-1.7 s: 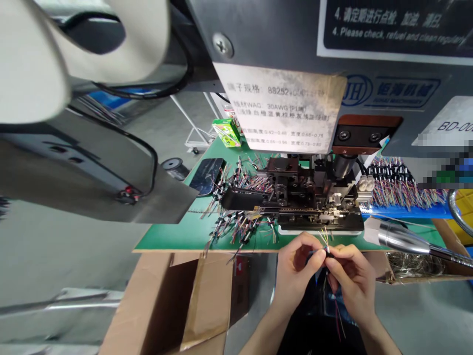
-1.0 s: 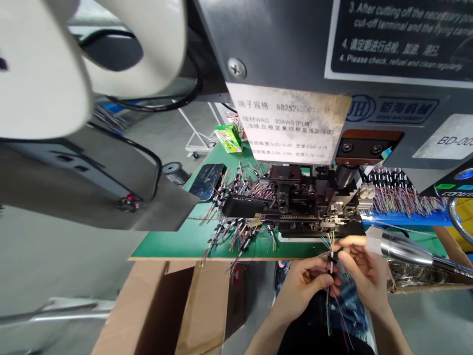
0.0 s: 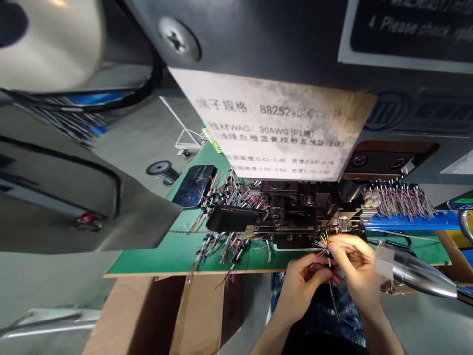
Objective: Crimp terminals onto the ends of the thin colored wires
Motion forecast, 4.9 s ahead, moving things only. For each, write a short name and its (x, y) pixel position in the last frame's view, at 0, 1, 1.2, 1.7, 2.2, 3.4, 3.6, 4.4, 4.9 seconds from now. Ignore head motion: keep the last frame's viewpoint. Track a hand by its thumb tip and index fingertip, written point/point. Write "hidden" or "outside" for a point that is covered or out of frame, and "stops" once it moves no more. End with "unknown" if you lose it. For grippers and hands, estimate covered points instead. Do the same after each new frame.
sleeved bundle of thin colored wires: (329, 260) (328, 263) (328, 261) (327, 260) (327, 263) (327, 262) (327, 262) (327, 270) (325, 262)
left hand: (340, 269)/(334, 272) (335, 280)/(336, 278) (336, 274)/(337, 273) (335, 275)/(337, 273) (333, 282)/(335, 279) (333, 276)/(332, 275) (333, 274)/(334, 272) (328, 290)/(327, 290) (331, 275)/(330, 275)
right hand: (328, 243)/(323, 244) (331, 248)/(330, 252) (329, 246)/(325, 245) (329, 244)/(323, 243) (331, 247)/(328, 249) (330, 245)/(326, 245) (330, 244)/(324, 244) (329, 253)/(331, 263) (329, 243)/(322, 242)

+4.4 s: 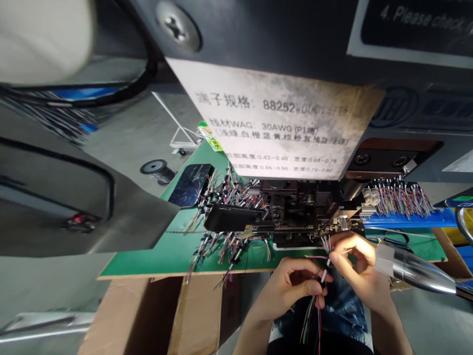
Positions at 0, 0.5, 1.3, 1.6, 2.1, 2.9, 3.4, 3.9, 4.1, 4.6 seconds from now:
sleeved bundle of thin colored wires: (327, 268) (325, 260) (325, 263) (326, 260) stops
left hand: (328, 288)/(326, 289) (331, 273)/(330, 273) (328, 281)/(328, 282) (331, 271)/(328, 274) (328, 273)/(328, 273) (330, 268)/(325, 272) (329, 271)/(325, 274) (328, 271)/(326, 274) (328, 267)/(326, 270) (326, 271)/(325, 275)
right hand: (329, 251)/(331, 261) (328, 242)/(322, 241) (331, 249)/(329, 250) (330, 245)/(325, 242) (329, 243)/(324, 242) (329, 243)/(323, 241) (329, 243)/(322, 242) (331, 244)/(326, 244) stops

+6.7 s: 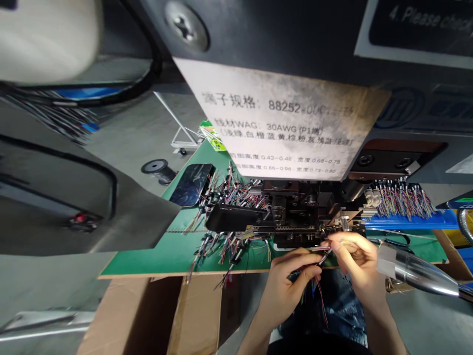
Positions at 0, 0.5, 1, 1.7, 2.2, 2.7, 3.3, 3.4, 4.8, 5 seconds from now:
sleeved bundle of thin colored wires: (324, 259) (326, 296) (425, 287) hidden hidden hidden hidden hidden hidden hidden
sleeved bundle of thin colored wires: hidden hidden hidden hidden hidden (231, 270) (296, 293) (319, 302) (344, 285) (341, 283)
left hand: (318, 261)/(328, 265) (333, 305)/(333, 302) (362, 303)/(359, 290) (343, 311)/(345, 312) (271, 271)/(280, 271) (228, 270)/(236, 267) (298, 325)/(321, 333) (324, 306)/(340, 289) (351, 280)/(334, 282) (348, 278)/(336, 281)
right hand: (331, 240)/(325, 240) (334, 298)/(329, 283) (432, 283)/(432, 281) (427, 172)/(430, 172) unknown

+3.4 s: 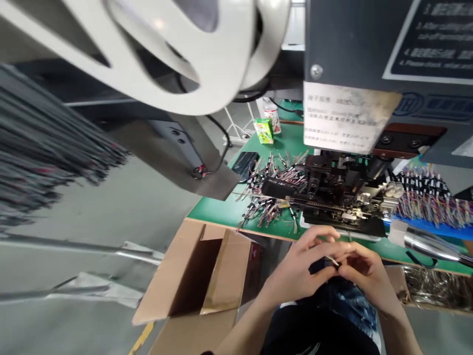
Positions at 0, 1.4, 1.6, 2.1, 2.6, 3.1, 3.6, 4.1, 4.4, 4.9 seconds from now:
sleeved bundle of thin colored wires: (333, 261) (356, 259) (353, 257) (358, 261) (355, 259) (351, 260) (344, 257) (342, 258) (344, 254) (347, 248)
left hand: (337, 266)/(352, 251) (362, 250)/(347, 254) (360, 249)/(349, 254) (354, 254)/(343, 259) (360, 254)/(352, 256) (359, 253)/(345, 256) (350, 243)/(339, 246) (341, 252)/(337, 259) (342, 249)/(338, 258) (350, 243)/(343, 253)
right hand: (335, 269)/(333, 262) (357, 256)/(344, 259) (358, 252)/(344, 250) (359, 262)/(348, 266) (357, 258)/(352, 259) (354, 264)/(350, 261) (343, 265)/(339, 258) (348, 262)/(337, 258) (348, 260)/(338, 253) (348, 254)/(341, 247)

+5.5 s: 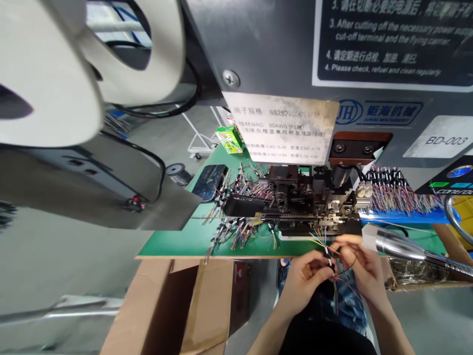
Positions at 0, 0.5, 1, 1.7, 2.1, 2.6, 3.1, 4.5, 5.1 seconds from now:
sleeved bundle of thin colored wires: (329, 258) (327, 256) (328, 248) (329, 244) (328, 245) (329, 246) (329, 245) (327, 244) (327, 251)
left hand: (337, 271)/(330, 269) (333, 269)/(331, 268) (338, 257)/(331, 259) (339, 254)/(334, 255) (334, 253)/(333, 257) (334, 259)/(332, 261) (331, 251)/(332, 255) (331, 254)/(331, 258) (329, 260)/(328, 266)
right hand: (341, 249)/(335, 240) (330, 240)/(333, 249) (328, 238)/(325, 238) (327, 231)/(323, 228) (328, 231)/(323, 228) (329, 235)/(328, 231) (328, 236)/(324, 233) (326, 232)/(322, 228) (329, 238)/(328, 242)

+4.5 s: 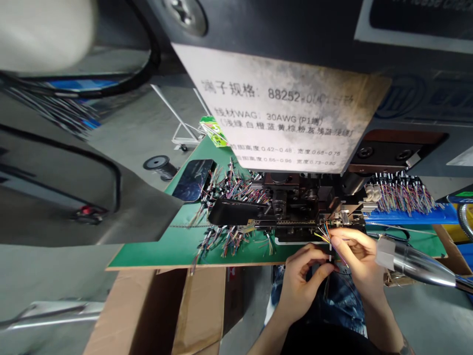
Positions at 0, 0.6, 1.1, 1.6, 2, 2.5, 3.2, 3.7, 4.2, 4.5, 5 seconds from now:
left hand: (334, 264)/(334, 267) (333, 270)/(331, 276) (332, 260)/(334, 263) (331, 269)/(332, 273) (331, 262)/(332, 265) (328, 258)/(331, 262) (329, 262)/(331, 264) (329, 267)/(329, 270) (326, 257)/(329, 261) (323, 256)/(327, 260) (327, 269)/(328, 273)
right hand: (329, 239)/(324, 234) (333, 246)/(332, 250) (331, 237)/(325, 234) (333, 245)/(329, 247) (332, 240)/(330, 236) (329, 237)/(325, 233) (330, 237)/(326, 235) (330, 243)/(326, 246) (331, 238)/(327, 237) (328, 237)/(324, 234) (331, 245)/(330, 250)

